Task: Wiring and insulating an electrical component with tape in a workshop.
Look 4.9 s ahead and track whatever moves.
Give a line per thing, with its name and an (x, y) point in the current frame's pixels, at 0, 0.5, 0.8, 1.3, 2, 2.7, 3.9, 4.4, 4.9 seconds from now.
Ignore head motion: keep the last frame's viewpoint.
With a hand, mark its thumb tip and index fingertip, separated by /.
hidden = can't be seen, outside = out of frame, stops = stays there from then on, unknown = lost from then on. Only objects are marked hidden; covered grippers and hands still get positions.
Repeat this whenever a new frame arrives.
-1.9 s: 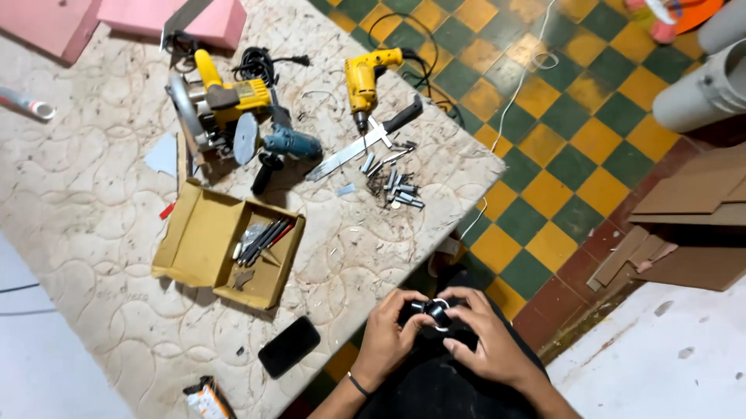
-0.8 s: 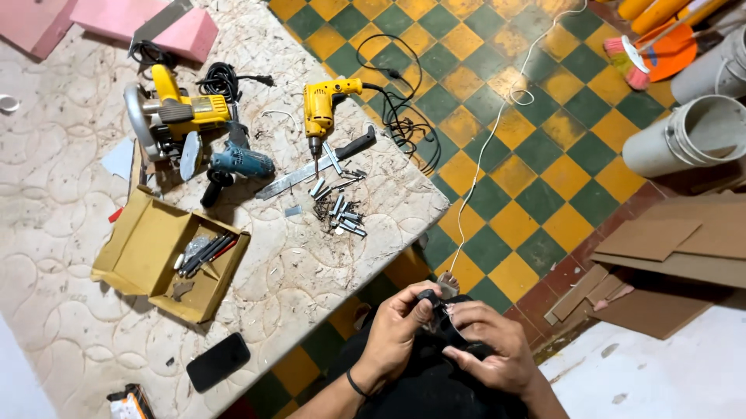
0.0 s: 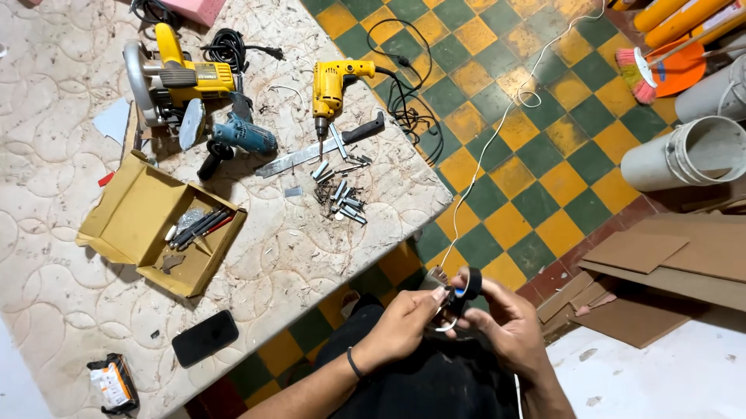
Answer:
white electrical cord with black socket end: (446, 305) (422, 317) (400, 334) (384, 349) (368, 325) (364, 305) (347, 311) (337, 307) (330, 319)
roll of black electrical tape: (469, 284) (447, 295) (429, 311) (406, 318) (406, 309) (391, 302) (377, 297) (366, 317) (360, 315)
left hand: (440, 296)/(452, 317) (422, 320)/(429, 320) (403, 344)/(407, 332) (379, 357)/(385, 349) (376, 343)/(381, 327) (365, 316)/(375, 295) (361, 337)/(356, 302) (355, 330)/(339, 302) (345, 329)/(339, 313)
right hand: (468, 316)/(462, 280) (448, 318)/(444, 291) (433, 327)/(430, 307) (404, 335)/(408, 322) (398, 325)/(414, 308) (384, 321)/(387, 317) (373, 311)/(384, 276) (366, 338)/(374, 314) (361, 323)/(352, 281)

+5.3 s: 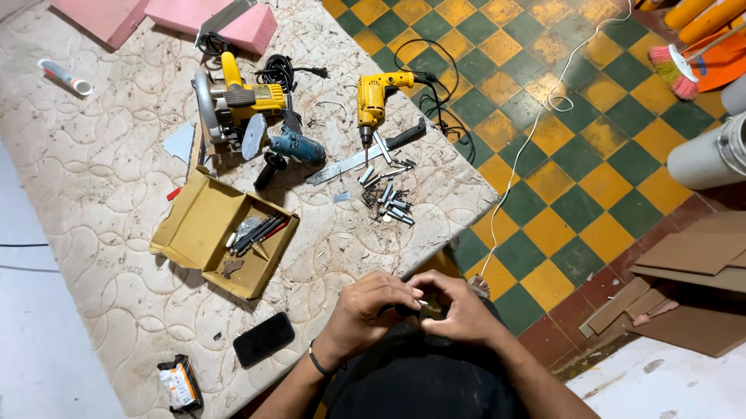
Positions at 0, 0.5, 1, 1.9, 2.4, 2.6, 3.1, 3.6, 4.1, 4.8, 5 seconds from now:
white electrical cord with black socket end: (407, 307) (400, 306) (400, 291) (400, 302) (394, 306) (394, 312) (403, 325) (403, 322) (394, 338) (375, 322) (279, 281)
roll of black electrical tape: (429, 307) (423, 314) (424, 274) (425, 310) (409, 290) (408, 297) (427, 306) (436, 322) hidden hidden hidden
left hand: (416, 322)/(415, 307) (407, 317)/(408, 299) (409, 302)/(407, 280) (419, 316)/(403, 297) (413, 320)/(405, 301) (416, 320)/(411, 308) (416, 326)/(403, 312) (409, 325)/(407, 316) (407, 344)/(406, 336) (392, 324)/(390, 324) (313, 276)/(308, 277)
right hand: (422, 324)/(411, 290) (430, 312)/(416, 294) (438, 274)/(430, 259) (433, 304)/(420, 271) (437, 307)/(424, 254) (425, 296)/(413, 259) (439, 307)/(446, 267) (435, 325)/(444, 328) (421, 346)/(421, 346) (405, 336)/(404, 338) (424, 364)/(431, 380)

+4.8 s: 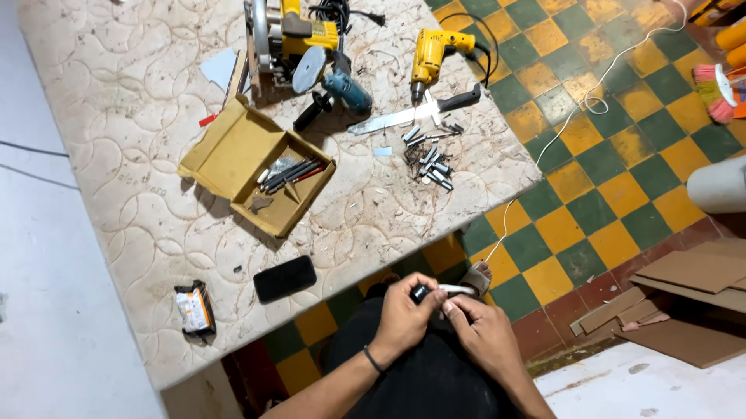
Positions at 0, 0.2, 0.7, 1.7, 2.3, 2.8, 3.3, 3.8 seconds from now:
white electrical cord with black socket end: (421, 293) (322, 236) (346, 267) (550, 229) (720, 183) (695, 71) outside outside
left hand: (440, 297)/(437, 297) (357, 238)/(351, 238) (348, 261)/(351, 253) (580, 248)/(545, 232) outside (725, 59)/(724, 58) outside outside
right hand: (451, 311)/(446, 313) (463, 342)/(466, 359) (397, 219)/(394, 204) (582, 241)/(571, 225) (701, 212)/(708, 196) (686, 110)/(676, 119) (667, 30)/(655, 36) outside

